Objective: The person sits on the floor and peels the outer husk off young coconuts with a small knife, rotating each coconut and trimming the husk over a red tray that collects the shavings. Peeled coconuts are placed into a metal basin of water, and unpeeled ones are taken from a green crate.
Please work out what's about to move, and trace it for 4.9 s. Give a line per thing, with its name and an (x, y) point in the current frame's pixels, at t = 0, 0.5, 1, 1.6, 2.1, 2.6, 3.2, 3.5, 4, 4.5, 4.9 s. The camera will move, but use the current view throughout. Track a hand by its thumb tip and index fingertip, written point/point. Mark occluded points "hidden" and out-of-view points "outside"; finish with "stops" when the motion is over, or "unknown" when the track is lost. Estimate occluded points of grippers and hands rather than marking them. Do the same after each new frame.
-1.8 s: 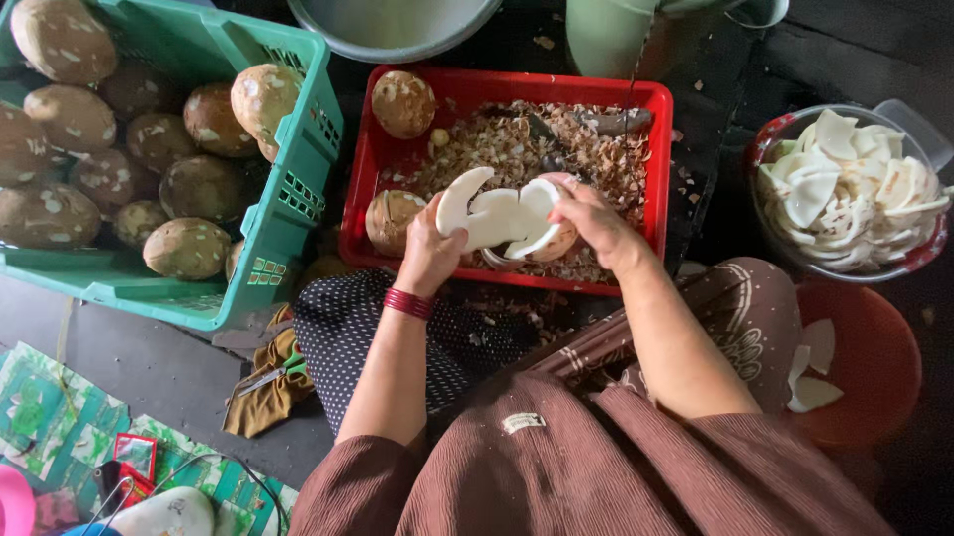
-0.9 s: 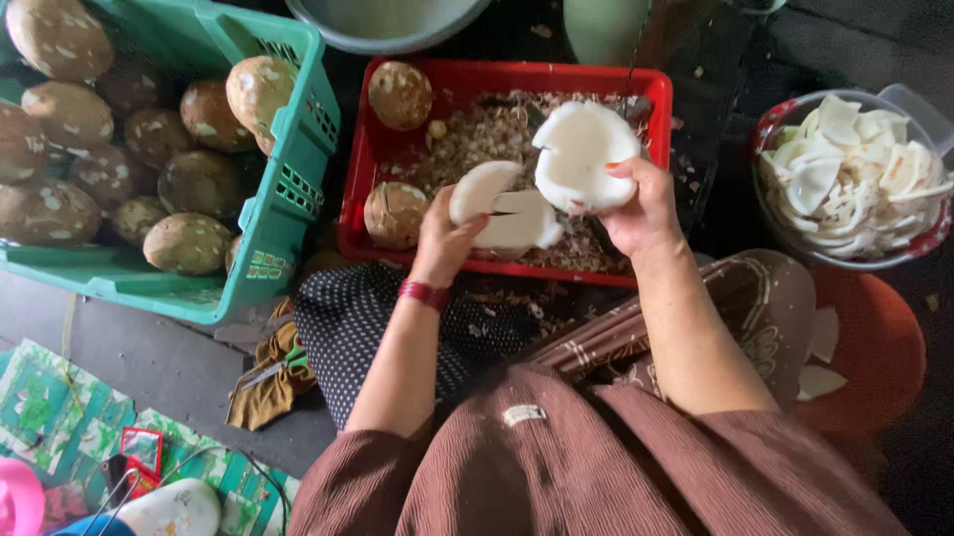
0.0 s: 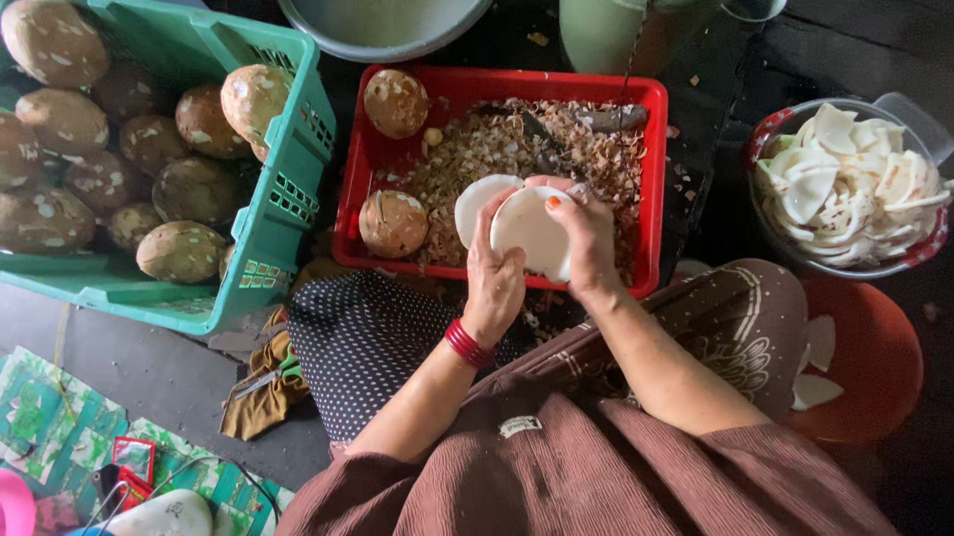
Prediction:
white coconut flesh pieces: (519, 226) (511, 226) (521, 209) (511, 219) (510, 223) (498, 226) (459, 23) (445, 33) (435, 44) (423, 33) (414, 20)
left hand: (515, 259)/(513, 194) (513, 241)/(502, 202) (481, 202)/(462, 164) (465, 215)/(465, 214) (480, 229)/(473, 202) (471, 231)/(474, 209) (412, 62)/(388, 10) (419, 67)/(414, 64) (420, 38)/(410, 56) (417, 44)/(394, 7) (390, 30)/outside
right hand: (558, 203)/(534, 186) (541, 205)/(524, 194) (561, 196)/(549, 187) (541, 201)/(534, 194) (529, 199)/(531, 173) (508, 217)/(511, 148) (461, 44)/outside (451, 36)/outside (437, 51)/(451, 9) (418, 42)/outside outside

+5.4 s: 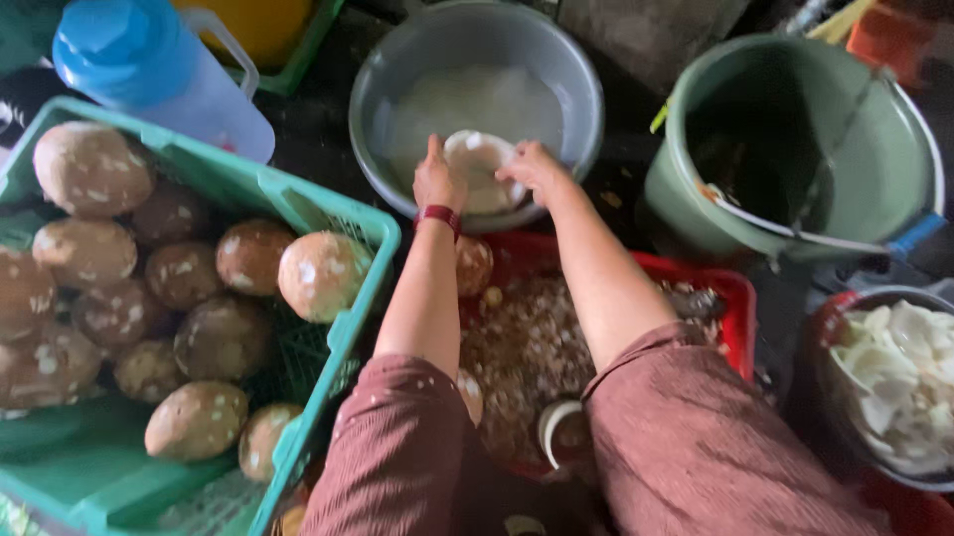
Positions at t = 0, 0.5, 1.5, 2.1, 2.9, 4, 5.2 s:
white coconut flesh pieces: (481, 170) (481, 181) (502, 150) (485, 148) (537, 322) (893, 364) hidden
left hand: (453, 156)/(446, 133) (477, 173)/(455, 155) (499, 169)/(475, 126) (474, 175)/(491, 158) (514, 333)/(514, 284) (478, 335)/(466, 305) (404, 326)/(397, 302)
right hand: (475, 175)/(485, 152) (483, 186)/(498, 168) (487, 154)/(486, 115) (485, 170)/(480, 124) (558, 330)/(575, 265) (845, 370)/(910, 329) (674, 371)/(668, 336)

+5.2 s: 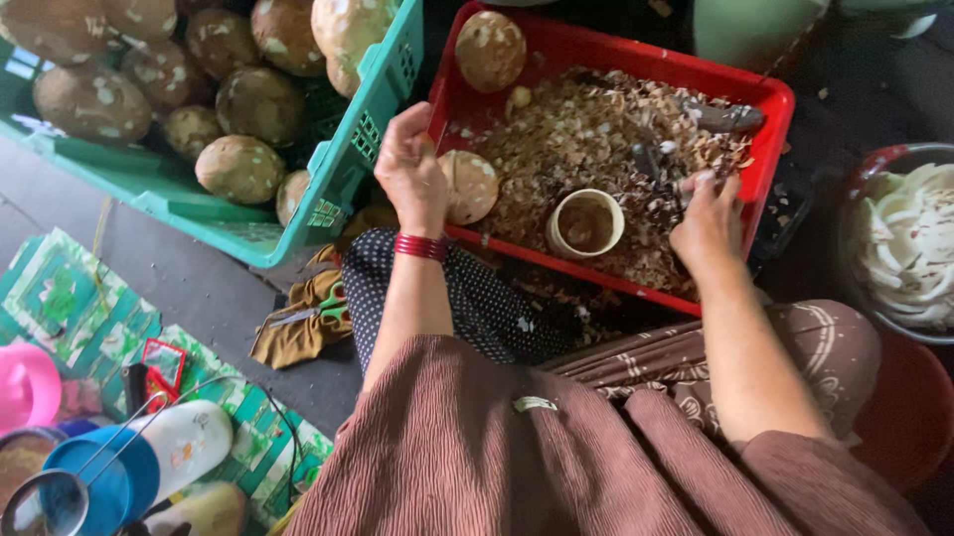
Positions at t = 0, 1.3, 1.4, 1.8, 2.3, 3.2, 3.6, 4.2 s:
brown whole coconut: (352, 21) (352, 21) (352, 21) (364, 21) outside (582, 200) stops
small dark knife: (657, 176) (626, 168) (619, 175) (642, 158) (624, 161) (656, 211) (686, 255) (686, 255)
large knife with gray handle: (679, 140) (679, 140) (679, 140) (679, 140) (679, 140) (679, 140) (671, 130) (658, 134)
left hand: (429, 135)/(425, 107) (473, 138)/(477, 115) (488, 130)/(494, 108) outside outside (589, 249)/(565, 163) (591, 249)/(556, 167) (585, 257)/(552, 158)
right hand: (690, 222)/(690, 185) (611, 212)/(623, 197) (601, 213)/(627, 191) (623, 205)/(630, 193) (609, 208)/(613, 193) (657, 188)/(674, 169) (686, 171)/(687, 127) (668, 175)/(677, 140)

